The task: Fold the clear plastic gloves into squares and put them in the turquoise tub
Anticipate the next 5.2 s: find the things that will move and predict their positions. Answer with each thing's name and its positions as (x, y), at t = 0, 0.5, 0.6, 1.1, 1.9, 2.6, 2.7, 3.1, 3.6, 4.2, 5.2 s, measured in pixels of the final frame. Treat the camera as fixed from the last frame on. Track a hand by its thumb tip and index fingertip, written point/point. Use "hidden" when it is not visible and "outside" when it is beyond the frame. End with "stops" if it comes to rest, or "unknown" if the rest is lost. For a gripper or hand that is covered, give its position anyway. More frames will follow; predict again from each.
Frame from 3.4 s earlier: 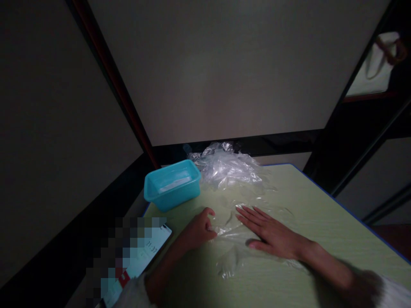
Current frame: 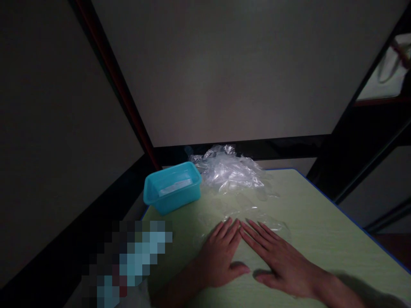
clear plastic glove: (244, 250) (240, 252) (239, 253) (234, 253) (233, 249) (247, 243) (250, 242) (248, 245) (242, 248) (238, 256) (247, 264)
left hand: (249, 272)/(243, 230) (237, 278)/(239, 235) (233, 280)/(236, 236) (226, 248)/(232, 227) (220, 240)/(227, 218) (208, 223)/(214, 208) (208, 224)/(215, 210) (201, 220)/(203, 211) (204, 219)/(209, 212) (229, 245)/(230, 224) (245, 301)/(251, 251)
right hand: (253, 279)/(239, 231) (257, 281)/(239, 256) (257, 286)/(241, 266) outside/(228, 276) outside/(226, 268) (255, 293)/(238, 249) (253, 294)/(237, 245) outside/(224, 284) outside/(226, 291) (251, 270)/(235, 254) (265, 220)/(257, 213)

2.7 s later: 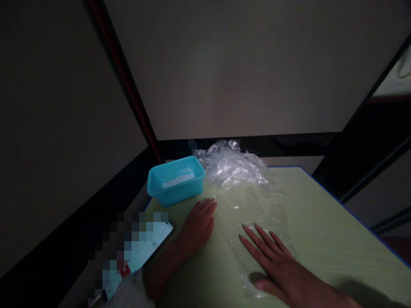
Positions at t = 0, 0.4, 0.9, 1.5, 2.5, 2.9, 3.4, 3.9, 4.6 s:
clear plastic glove: (253, 238) (252, 241) (246, 243) (241, 250) (249, 259) (245, 259) (246, 256) (245, 250) (241, 243)
left hand: (211, 218)/(218, 205) (204, 214)/(206, 205) (207, 214)/(212, 206) (232, 240)/(233, 219) (247, 295)/(255, 247) (244, 259)/(237, 224) (246, 255)/(241, 220) (236, 245)/(232, 216) (224, 242)/(219, 209)
right hand: (255, 288)/(240, 240) outside/(227, 276) outside/(228, 284) (255, 265)/(239, 248) (269, 217)/(261, 210) (235, 216)/(224, 202) (238, 216)/(230, 201) unknown

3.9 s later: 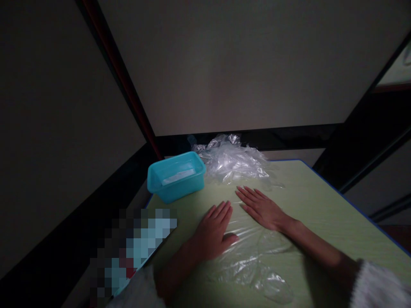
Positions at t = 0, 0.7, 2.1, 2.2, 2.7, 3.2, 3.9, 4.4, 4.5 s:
clear plastic glove: (247, 243) (243, 236) (245, 234) (246, 234) (245, 236) (242, 234) (244, 235) (241, 233) (241, 232)
left hand: (238, 239)/(234, 210) (226, 236)/(220, 204) (242, 233)/(233, 208) (235, 233)/(229, 208) (249, 247)/(244, 216) (238, 256)/(234, 218) (230, 256)/(227, 257) (230, 250)/(227, 251) (230, 249)/(227, 250)

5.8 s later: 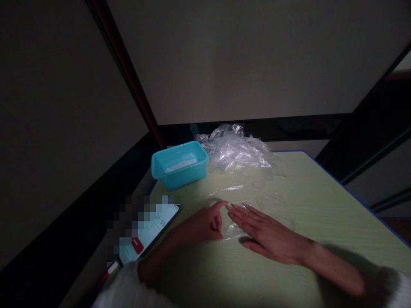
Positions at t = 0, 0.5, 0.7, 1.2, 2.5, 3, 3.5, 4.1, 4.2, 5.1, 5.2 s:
clear plastic glove: (243, 214) (243, 214) (244, 214) (244, 214) (248, 223) stops
left hand: (221, 239)/(230, 205) (209, 241)/(219, 201) (209, 241)/(219, 204) (251, 268)/(254, 226) (238, 223)/(238, 206) stops
right hand: (242, 244)/(229, 218) (247, 252)/(231, 214) (253, 243)/(240, 204) (259, 243)/(244, 203) (255, 195)/(247, 182) (259, 190)/(251, 184) (250, 191)/(245, 181) (252, 189)/(247, 180) (252, 190)/(247, 181) (247, 177)/(247, 172) (246, 176)/(246, 170)

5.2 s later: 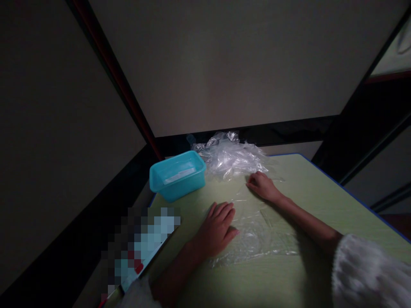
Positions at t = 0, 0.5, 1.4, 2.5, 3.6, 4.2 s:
left hand: (238, 231)/(239, 213) (238, 232)/(238, 213) (237, 230)/(237, 212) (242, 231)/(238, 205) (243, 234)/(237, 207) (235, 232)/(231, 206)
right hand: (245, 182)/(244, 176) (249, 185)/(251, 189) (262, 232)/(246, 219) (253, 235)/(240, 204) (246, 231)/(239, 204) (246, 231)/(239, 204)

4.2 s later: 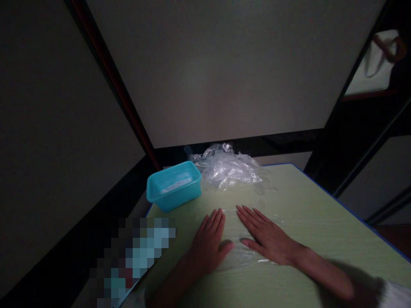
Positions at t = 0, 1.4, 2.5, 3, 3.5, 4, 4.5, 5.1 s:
clear plastic glove: (239, 240) (236, 242) (253, 267) stops
left hand: (230, 244)/(226, 217) (231, 246)/(238, 236) (254, 296)/(265, 280) (251, 293)/(263, 279) (252, 292)/(263, 283) (250, 290)/(262, 281) (228, 239)/(233, 228) (235, 248)/(239, 231)
right hand: (241, 243)/(235, 215) (237, 209)/(224, 199) (263, 217)/(249, 209) (267, 212)/(254, 204) (245, 215)/(232, 207) (243, 215)/(231, 206) (248, 237)/(238, 233) (245, 236)/(235, 227)

